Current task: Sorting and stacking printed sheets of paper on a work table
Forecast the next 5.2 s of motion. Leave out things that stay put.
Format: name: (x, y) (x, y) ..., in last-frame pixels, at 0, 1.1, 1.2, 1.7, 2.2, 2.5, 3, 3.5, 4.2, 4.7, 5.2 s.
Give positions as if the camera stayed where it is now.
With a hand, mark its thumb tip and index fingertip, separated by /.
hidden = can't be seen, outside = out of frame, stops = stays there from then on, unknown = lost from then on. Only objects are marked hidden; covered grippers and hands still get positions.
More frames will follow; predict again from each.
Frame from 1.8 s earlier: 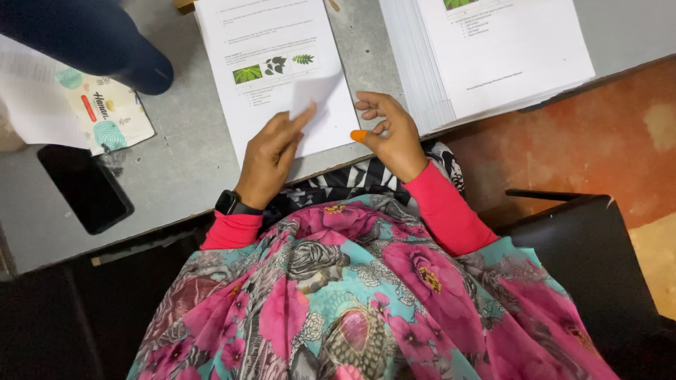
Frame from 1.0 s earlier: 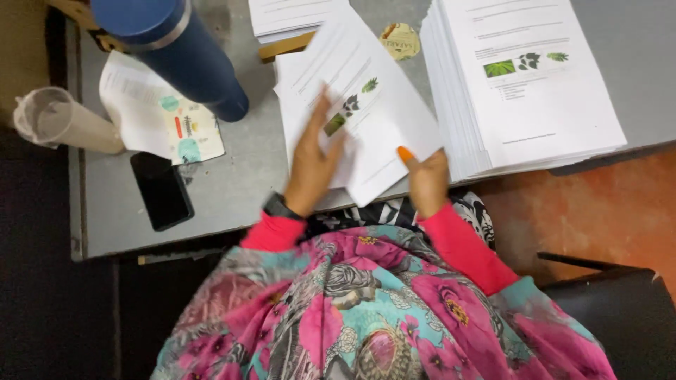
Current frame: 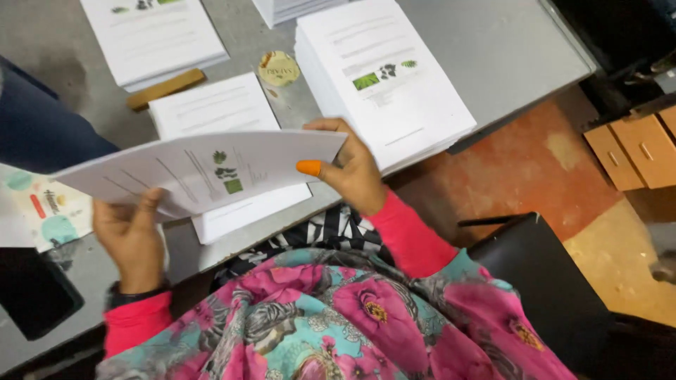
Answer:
bunch of printed sheets with leaf pictures: (211, 171) (383, 48) (378, 50) (369, 47) (370, 52) (374, 51) (376, 60) (378, 53) (376, 51) (349, 93) (349, 93)
bunch of printed sheets with leaf pictures: (214, 114) (214, 114) (214, 114) (214, 114) (214, 114) (214, 114) (214, 114) (214, 114) (214, 114) (214, 114) (217, 144)
left hand: (157, 187)/(124, 172) (317, 80)/(309, 45) (317, 80)/(309, 44) (331, 80)/(318, 49) (339, 85)/(322, 55) (339, 83)/(322, 51) (338, 86)/(322, 55) (339, 86)/(322, 54) (338, 86)/(322, 56) (278, 153)/(286, 144) (279, 212)/(258, 200)
right hand: (301, 164)/(309, 128) (458, 88)/(462, 81) (451, 86)/(456, 78) (446, 87)/(451, 80) (444, 91)/(450, 81) (444, 89)/(449, 72) (444, 95)/(448, 81) (441, 95)/(445, 79) (437, 95)/(436, 102) (356, 173)/(347, 148) (299, 189)/(298, 157)

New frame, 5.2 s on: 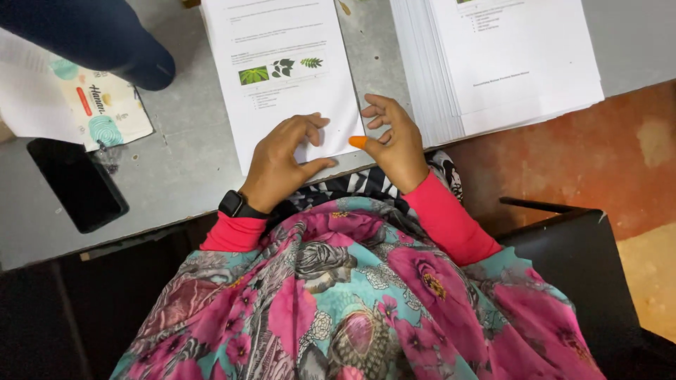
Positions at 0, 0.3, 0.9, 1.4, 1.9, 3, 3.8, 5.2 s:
left hand: (335, 164)/(314, 147) (305, 138)/(315, 133) (328, 163)/(325, 119) (320, 146)/(330, 131) (313, 137)/(315, 113) (318, 144)/(336, 122) (316, 137)/(321, 94) (328, 157)/(326, 114)
right hand: (359, 140)/(367, 100) (367, 140)/(366, 102) (379, 140)/(368, 106) (366, 141)/(368, 105) (366, 141)/(367, 105) (366, 136)/(365, 108) (370, 138)/(365, 110) (367, 133)/(365, 108)

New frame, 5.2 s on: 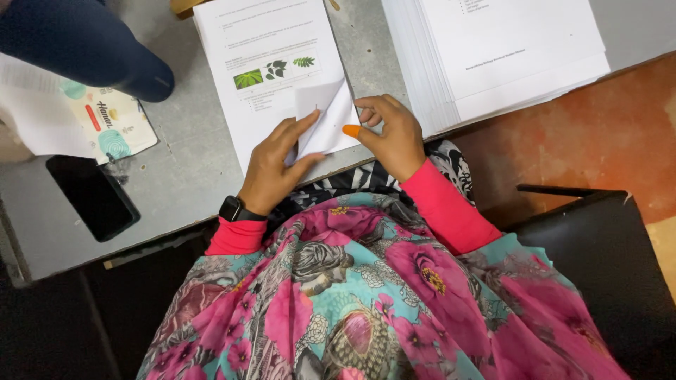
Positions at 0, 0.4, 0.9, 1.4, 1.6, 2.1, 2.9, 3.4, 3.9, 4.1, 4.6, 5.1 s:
bunch of printed sheets with leaf pictures: (277, 71) (278, 73) (275, 63) (267, 88) (266, 98) (278, 100) outside outside outside outside outside outside
left hand: (321, 157)/(315, 114) (303, 138)/(267, 86) (190, 54)/outside (192, 116)/(177, 124) (192, 120)/(157, 98) (186, 47)/(161, 21) (464, 90)/(474, 49) (467, 100)/(468, 58) (466, 106)/(466, 65) (468, 110)/(464, 67) (469, 112)/(465, 68) (470, 111)/(471, 71)
right hand: (360, 130)/(356, 105) (320, 155)/(330, 102) (375, 91)/(376, 75) (365, 96)/(381, 70) (366, 99)/(373, 83) (437, 101)/(428, 88) (614, 22)/(623, 10) (607, 21)/(612, 12) (597, 25)/(602, 16) (594, 27)/(602, 15) (595, 27)/(604, 11) (600, 34)/(607, 20)

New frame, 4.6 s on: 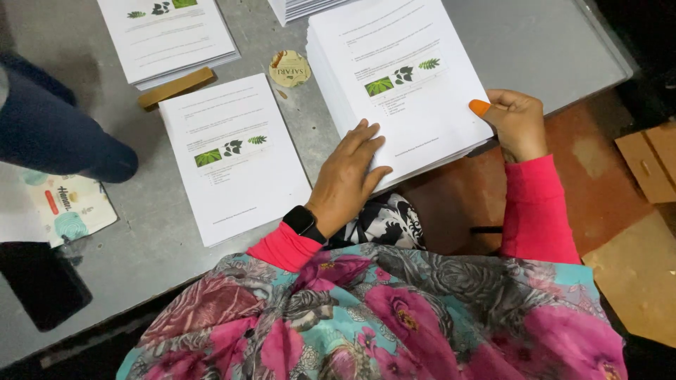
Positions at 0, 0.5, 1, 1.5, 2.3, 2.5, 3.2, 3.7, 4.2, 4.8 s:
bunch of printed sheets with leaf pictures: (404, 77) (412, 80) (411, 80) (388, 101) stops
left hand: (390, 170)/(382, 139) (390, 169)/(385, 141) (394, 170)/(384, 141) (397, 181)/(390, 147) (391, 181)/(377, 138) (315, 177)/(312, 153) (276, 217)/(258, 213) (268, 215)/(267, 195) (260, 205)/(262, 175) (258, 210)/(278, 194)
right hand: (472, 105)/(476, 95) (474, 110)/(476, 101) (481, 116)/(480, 107) (485, 130)/(481, 116) (483, 129)/(480, 112) (460, 150)/(448, 135) (301, 196)/(292, 177) (307, 195)/(296, 180) (310, 197)/(300, 183) (307, 192)/(302, 183)

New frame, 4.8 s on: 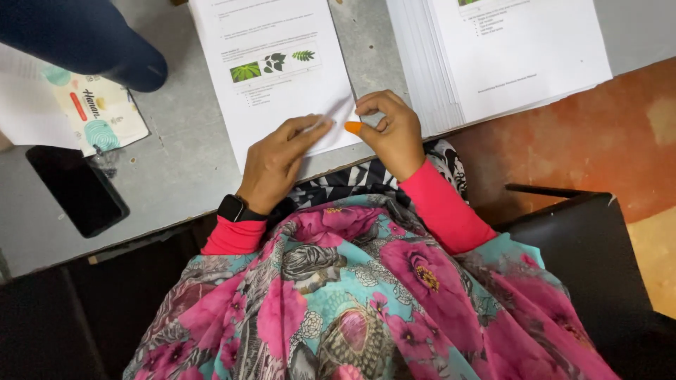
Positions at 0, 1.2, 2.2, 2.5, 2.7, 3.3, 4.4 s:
bunch of printed sheets with leaf pictures: (275, 65) (274, 66) (273, 65) (277, 49) (266, 46) (262, 74) outside
left hand: (306, 142)/(331, 125) (303, 139)/(321, 106) (319, 153)/(296, 87) (278, 117)/(239, 51) (160, 15)/outside (175, 99)/(140, 68) outside
right hand: (361, 126)/(356, 114) (365, 131)/(359, 118) (303, 133)/(308, 109) (333, 115)/(349, 90) (372, 93)/(377, 72) (357, 78)/(376, 35) (585, 31)/(603, 3)

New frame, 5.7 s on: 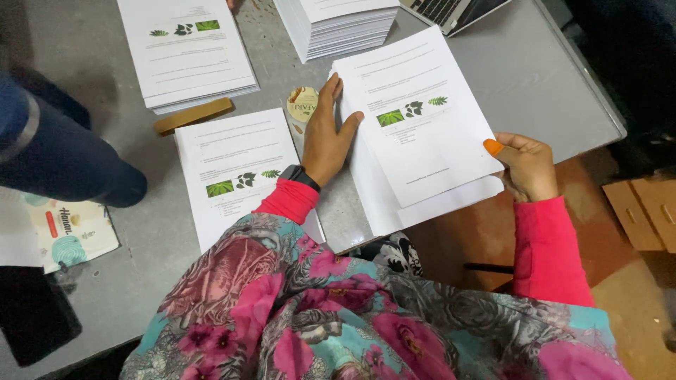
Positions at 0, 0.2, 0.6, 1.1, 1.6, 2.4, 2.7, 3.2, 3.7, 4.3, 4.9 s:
bunch of printed sheets with leaf pictures: (415, 112) (415, 115) (416, 116) (415, 116) (415, 154) stops
left hand: (359, 116)/(332, 76) (372, 125)/(364, 96) (374, 129)/(363, 100) (372, 130)/(363, 99) (368, 129)/(359, 101) (292, 225)/(291, 222) (296, 259)/(276, 250) (285, 249)/(287, 237) (289, 257)/(288, 225) (269, 243)/(281, 213) (293, 258)/(295, 228)
right hand: (487, 143)/(489, 137) (487, 145)/(487, 140) (485, 144)/(484, 140) (483, 144)/(481, 141) (487, 148)/(483, 146) (331, 242)/(324, 227) (319, 236)/(315, 218) (321, 228)/(318, 219) (321, 229)/(318, 220) (326, 230)/(321, 217) (321, 225)/(318, 218)

